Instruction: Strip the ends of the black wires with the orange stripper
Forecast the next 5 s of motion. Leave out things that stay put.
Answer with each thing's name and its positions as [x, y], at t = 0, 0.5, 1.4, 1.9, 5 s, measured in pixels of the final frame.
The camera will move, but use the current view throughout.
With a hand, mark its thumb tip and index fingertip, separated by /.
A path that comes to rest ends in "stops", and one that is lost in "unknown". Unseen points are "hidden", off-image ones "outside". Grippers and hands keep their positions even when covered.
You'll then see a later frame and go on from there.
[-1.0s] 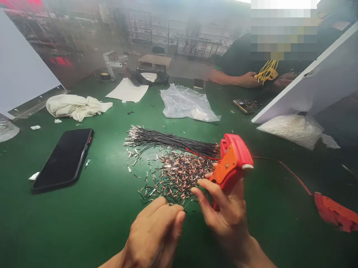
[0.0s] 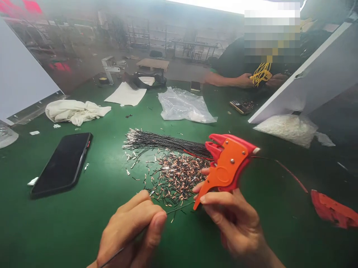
orange and red wire stripper: [227, 168] [213, 183] [198, 201] [201, 204] [198, 194]
black wire with metal terminal: [140, 234] [109, 230] [89, 251] hidden [154, 249]
left hand: [167, 212]/[174, 233] [159, 197]/[164, 217] [157, 204]/[161, 230] [164, 215]/[166, 249] [179, 213]/[179, 246]
right hand: [218, 205]/[213, 206] [235, 229]/[218, 178] outside/[192, 220] [206, 254]/[188, 210] [207, 211]/[199, 223]

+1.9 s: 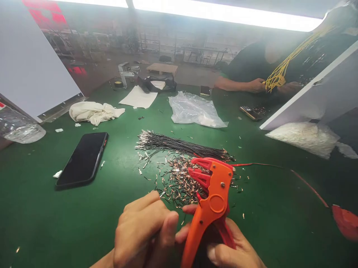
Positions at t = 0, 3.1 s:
orange and red wire stripper: [214, 206] [210, 196]
left hand: [182, 212]/[183, 245] [192, 213]/[192, 245]
right hand: [220, 255]/[201, 211] [219, 214]/[210, 226]

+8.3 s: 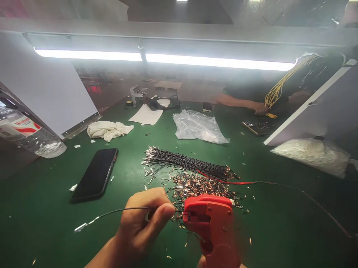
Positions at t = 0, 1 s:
black wire with metal terminal: [131, 208] [138, 217]

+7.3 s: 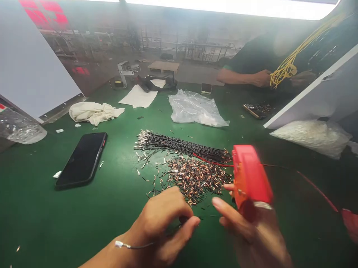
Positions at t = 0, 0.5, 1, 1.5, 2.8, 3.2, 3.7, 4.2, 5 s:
orange and red wire stripper: [249, 185] [219, 183] [212, 179] [223, 173] [225, 181] [227, 176] [214, 191] [212, 207] [203, 212]
black wire with metal terminal: [163, 235] hidden hidden hidden [183, 243] [174, 238] [143, 233] [143, 261] [154, 254]
left hand: [202, 217]/[203, 231] [208, 227]/[209, 253] [201, 220]/[202, 244] [198, 222]/[200, 250] [208, 232]/[217, 247] [196, 224]/[205, 241] [176, 211]/[184, 233] [182, 216]/[181, 253] [186, 214]/[184, 245]
right hand: [237, 206]/[260, 179] [226, 211]/[215, 204] [221, 203]/[212, 200] [224, 192]/[220, 189] [222, 226]/[218, 238] [229, 216]/[227, 210] [237, 235]/[214, 193] [231, 254]/[208, 218] [221, 265]/[195, 229]

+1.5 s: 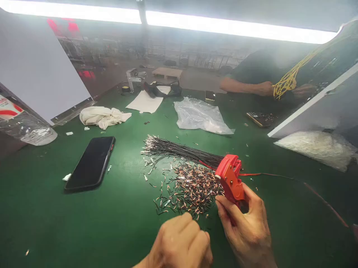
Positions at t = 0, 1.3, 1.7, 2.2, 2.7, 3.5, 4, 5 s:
orange and red wire stripper: [231, 181] [235, 190] [238, 186] [226, 200] [224, 216] [215, 221] [213, 222] [217, 220]
black wire with metal terminal: hidden [196, 252] [188, 247] [160, 239] outside [169, 262] outside hidden
left hand: [209, 232]/[212, 261] [221, 242]/[232, 258] [209, 233]/[220, 251] [191, 219]/[200, 241] [197, 224]/[198, 262] [200, 223]/[200, 254] [201, 232]/[202, 265] [205, 235]/outside
right hand: [232, 201]/[228, 198] [234, 237]/[231, 249] [241, 227]/[239, 220] [252, 247]/[225, 202] [247, 267]/[221, 228] outside/[207, 238] [223, 262]/[213, 257] [232, 259]/[225, 266]

